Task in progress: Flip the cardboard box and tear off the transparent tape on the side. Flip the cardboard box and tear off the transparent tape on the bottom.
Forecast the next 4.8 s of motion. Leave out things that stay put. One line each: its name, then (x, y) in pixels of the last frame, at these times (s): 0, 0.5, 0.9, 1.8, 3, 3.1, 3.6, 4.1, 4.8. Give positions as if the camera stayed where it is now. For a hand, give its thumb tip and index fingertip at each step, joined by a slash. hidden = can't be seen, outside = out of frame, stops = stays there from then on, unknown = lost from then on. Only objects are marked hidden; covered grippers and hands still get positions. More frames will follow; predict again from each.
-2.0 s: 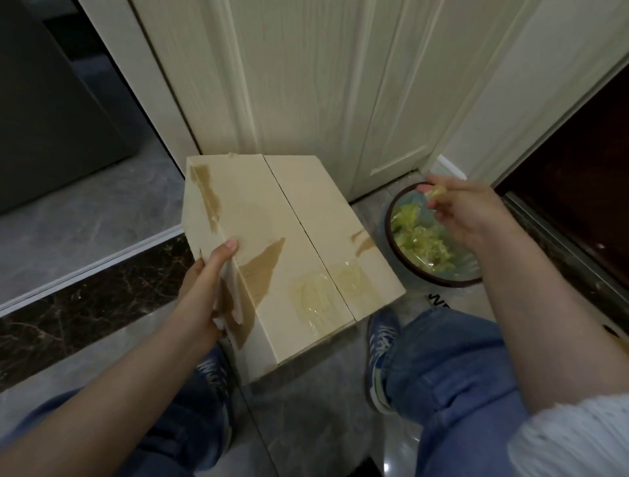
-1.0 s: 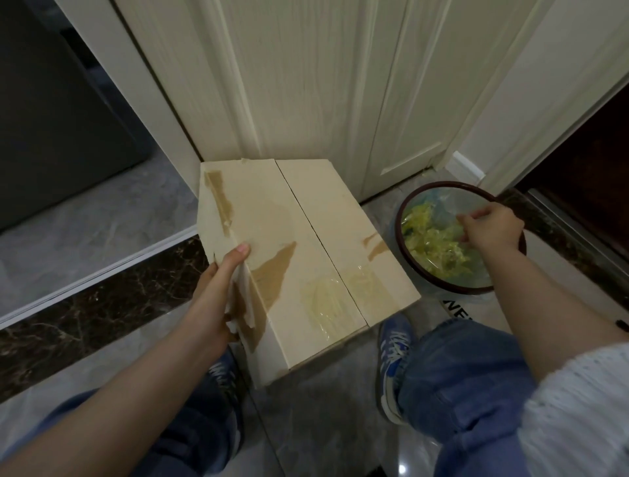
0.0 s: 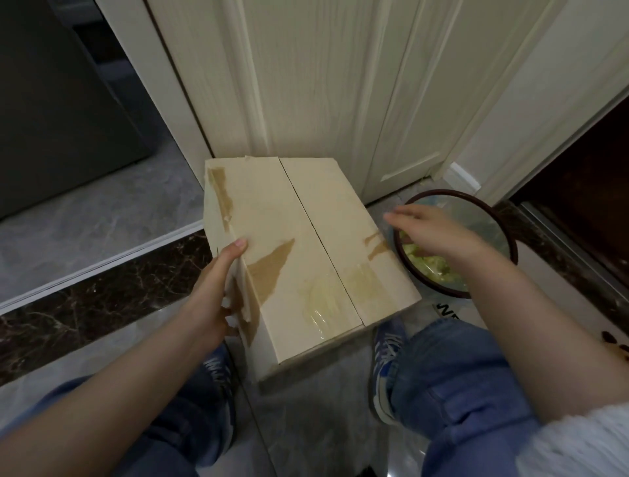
beige cardboard box: (300, 259) (273, 272) (275, 256) (283, 259) (289, 272) (290, 271) (289, 254) (297, 239) (294, 242)
left hand: (246, 238)/(249, 252) (206, 251)/(223, 278) (189, 271)/(198, 277) (184, 282)/(223, 299) (229, 323)/(224, 286) (235, 318)/(226, 288) (241, 291)/(252, 283) (259, 284)/(252, 272) (262, 284)/(264, 270)
right hand: (386, 212)/(390, 208) (373, 270)/(372, 255) (390, 279)/(390, 265) (394, 279)/(403, 255) (384, 291)/(393, 277) (384, 292)/(395, 276) (367, 240)/(373, 199) (313, 258)/(304, 222) (304, 274)/(277, 244)

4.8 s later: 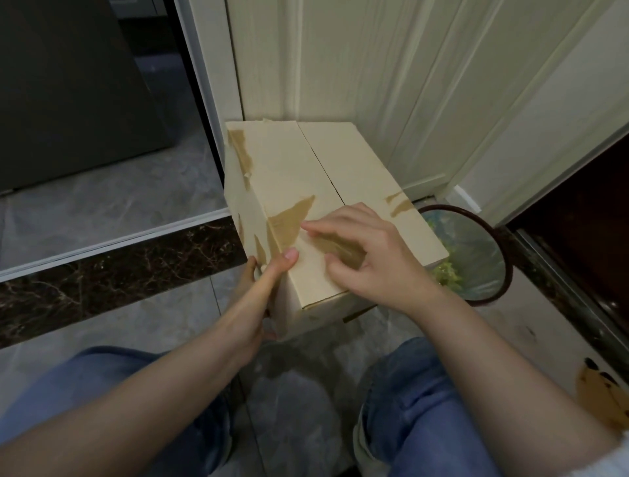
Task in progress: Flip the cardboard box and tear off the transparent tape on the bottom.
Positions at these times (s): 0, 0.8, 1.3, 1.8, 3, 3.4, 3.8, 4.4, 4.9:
beige cardboard box: (322, 223) (324, 224) (325, 224) (322, 226) (321, 228) (321, 229) (320, 231) (322, 232) (324, 241)
left hand: (296, 253)/(288, 250) (300, 251)/(283, 250) (303, 249)/(283, 248) (297, 253)/(276, 249) (293, 254)/(275, 248) (290, 252)/(272, 247) (290, 254)/(273, 244) (296, 255)/(270, 249) (293, 255)/(287, 264)
right hand: (330, 252)/(310, 221) (346, 233)/(325, 212) (331, 232)/(330, 231) (345, 230)/(340, 230) (345, 238)/(338, 234) (342, 236)/(345, 235) (350, 231)/(353, 238) (357, 232)/(355, 233) (350, 235)/(349, 204)

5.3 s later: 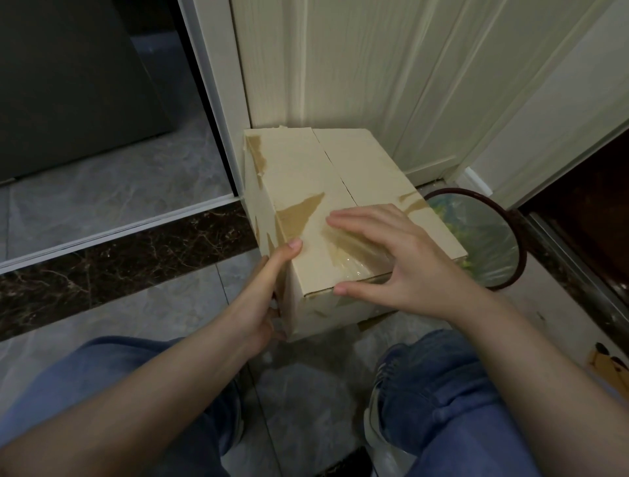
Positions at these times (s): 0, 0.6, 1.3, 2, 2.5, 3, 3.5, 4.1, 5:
beige cardboard box: (336, 228) (338, 229) (339, 231) (337, 234) (338, 239) (336, 238) (337, 237) (338, 241) (362, 240)
left hand: (303, 240)/(298, 247) (306, 238)/(299, 250) (300, 241)/(299, 260) (301, 242)/(295, 260) (313, 238)/(317, 262) (325, 231)/(304, 254) (326, 230)/(315, 256) (312, 236)/(315, 269) (315, 222)/(335, 261)
right hand: (335, 291)/(332, 220) (347, 256)/(336, 211) (351, 230)/(354, 230) (367, 217)/(375, 162) (345, 256)/(383, 270) (371, 252)/(382, 272) (381, 249)/(387, 264) (416, 232)/(409, 248) (369, 259)/(379, 260)

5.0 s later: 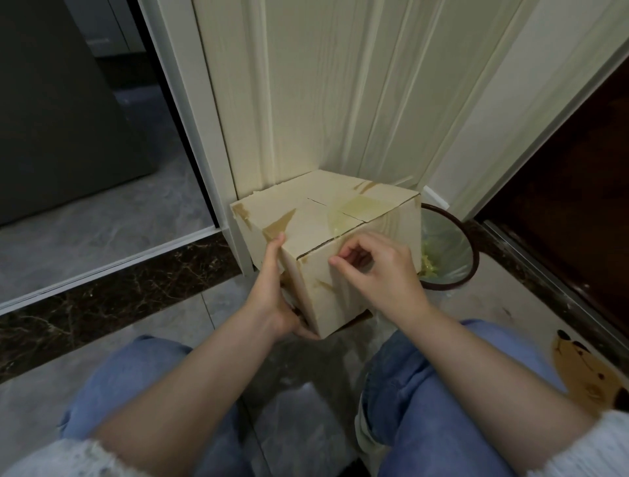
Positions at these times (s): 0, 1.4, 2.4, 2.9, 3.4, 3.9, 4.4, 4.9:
beige cardboard box: (329, 246) (333, 246) (326, 246) (326, 248) (326, 252) (323, 254) (321, 258) (322, 265)
yellowish transparent tape strip: (354, 211) (354, 211) (354, 211) (354, 211) (322, 207) (321, 207) (329, 213) (332, 222)
left hand: (288, 232)/(310, 268) (274, 236)/(314, 265) (266, 238)/(310, 263) (269, 239)/(309, 269) (271, 239)/(309, 271) (275, 238)/(309, 271) (291, 241)/(307, 274) (293, 246)/(304, 283)
right hand: (334, 258)/(342, 257) (309, 263)/(330, 249) (329, 241)/(332, 240) (339, 251)/(330, 227) (335, 233)/(337, 233) (335, 229)/(346, 205) (336, 228)/(336, 222) (341, 227)/(339, 197)

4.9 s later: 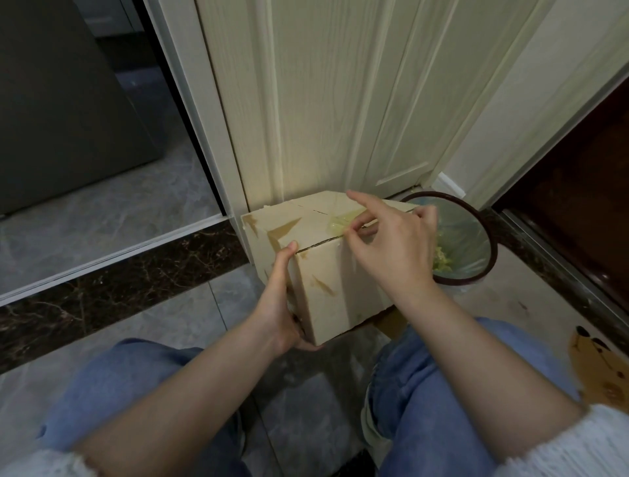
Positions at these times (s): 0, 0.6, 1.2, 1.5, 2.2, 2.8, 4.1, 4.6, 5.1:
yellowish transparent tape strip: (343, 223) (333, 225) (343, 223) (351, 222) (350, 222) (353, 233) (345, 239) stops
left hand: (299, 242)/(312, 278) (292, 243)/(312, 279) (301, 245)/(310, 274) (302, 248)/(305, 275) (290, 250)/(302, 280) (300, 260)/(295, 279) (281, 268)/(288, 283) (277, 266)/(284, 277) (281, 263)/(287, 280)
right hand: (352, 222)/(350, 189) (340, 230)/(340, 224) (349, 216)/(353, 222) (369, 208)/(364, 213) (386, 220)/(380, 184) (347, 226)/(364, 202) (347, 234)/(355, 230) (355, 224)/(356, 222) (353, 226)/(354, 228)

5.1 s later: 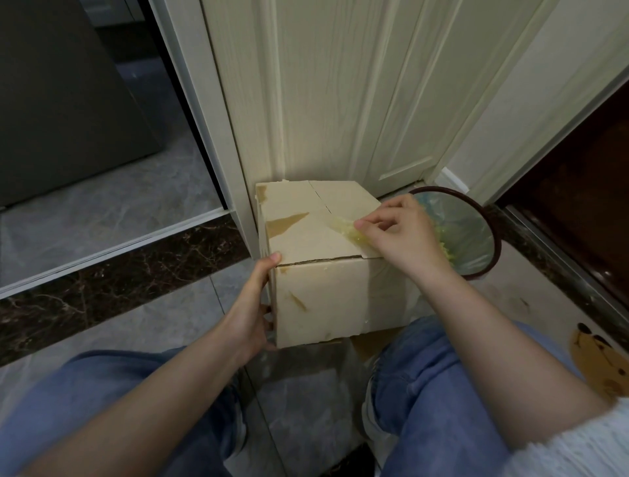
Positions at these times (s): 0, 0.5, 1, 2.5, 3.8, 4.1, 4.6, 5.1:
left hand: (283, 257)/(289, 275) (276, 259)/(287, 273) (285, 261)/(289, 274) (271, 267)/(287, 280) (248, 247)/(271, 275) (243, 248)/(286, 280) (249, 248)/(281, 273) (256, 251)/(285, 277)
right hand: (356, 220)/(358, 222) (367, 218)/(369, 199) (368, 218)/(360, 215) (352, 232)/(363, 221) (365, 220)/(369, 196) (367, 221)/(370, 197) (364, 222)/(362, 208) (357, 216)/(352, 216)

